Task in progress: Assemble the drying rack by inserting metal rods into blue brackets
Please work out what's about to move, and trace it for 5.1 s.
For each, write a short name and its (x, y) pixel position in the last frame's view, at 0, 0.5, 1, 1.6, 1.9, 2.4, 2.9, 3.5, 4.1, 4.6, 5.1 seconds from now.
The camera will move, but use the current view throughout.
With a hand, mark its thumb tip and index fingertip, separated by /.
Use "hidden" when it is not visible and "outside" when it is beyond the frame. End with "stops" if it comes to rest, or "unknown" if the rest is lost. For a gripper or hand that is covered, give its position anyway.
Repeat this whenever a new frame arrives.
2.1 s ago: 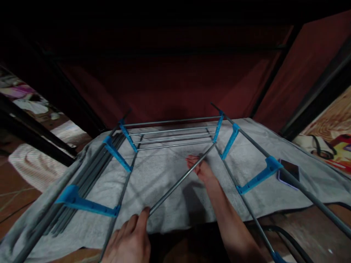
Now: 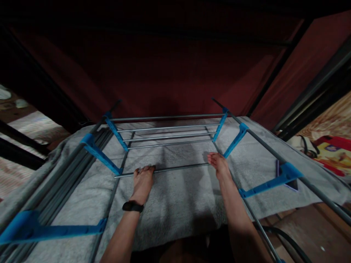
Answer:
silver metal rod: (171, 169) (156, 167) (132, 171) (130, 170) (121, 181) (132, 180) (145, 179) (162, 168) (161, 177) (173, 179) (190, 176)
drying rack frame with blue brackets: (170, 144) (170, 144) (172, 144) (172, 144) (171, 149) (171, 150) stops
left hand: (149, 173)/(156, 169) (135, 177)/(140, 171) (120, 176)/(120, 173) (118, 175)/(121, 169) (110, 186)/(116, 179) unknown
right hand: (212, 156)/(212, 154) (235, 157)/(237, 158) unknown

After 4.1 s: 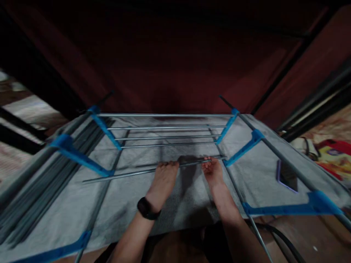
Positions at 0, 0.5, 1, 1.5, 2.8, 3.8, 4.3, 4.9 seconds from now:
silver metal rod: (159, 169) (170, 172) (189, 171) (190, 168) (185, 167) (173, 167) (173, 167) (171, 168)
left hand: (173, 170)/(178, 167) (173, 176)/(175, 170) (176, 177)/(179, 172) (178, 173)/(181, 171) (175, 173)/(178, 169) unknown
right hand: (209, 159)/(211, 159) (198, 162)/(200, 164) (195, 169)/(196, 166) (197, 168)/(199, 164) (194, 165)/(195, 163) (192, 162)/(194, 163) (193, 165)/(194, 167) (192, 167)/(195, 169)

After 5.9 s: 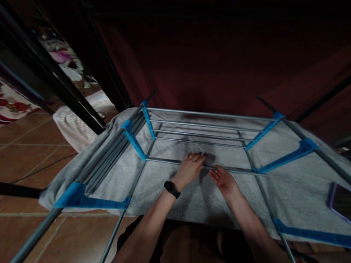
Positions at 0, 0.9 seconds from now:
left hand: (203, 167)/(207, 159) (207, 167)/(213, 164)
right hand: (217, 167)/(217, 167) (267, 180)/(268, 177)

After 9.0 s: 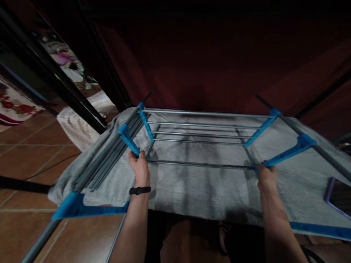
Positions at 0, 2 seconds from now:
left hand: (143, 151)/(139, 151) (175, 161)/(173, 162)

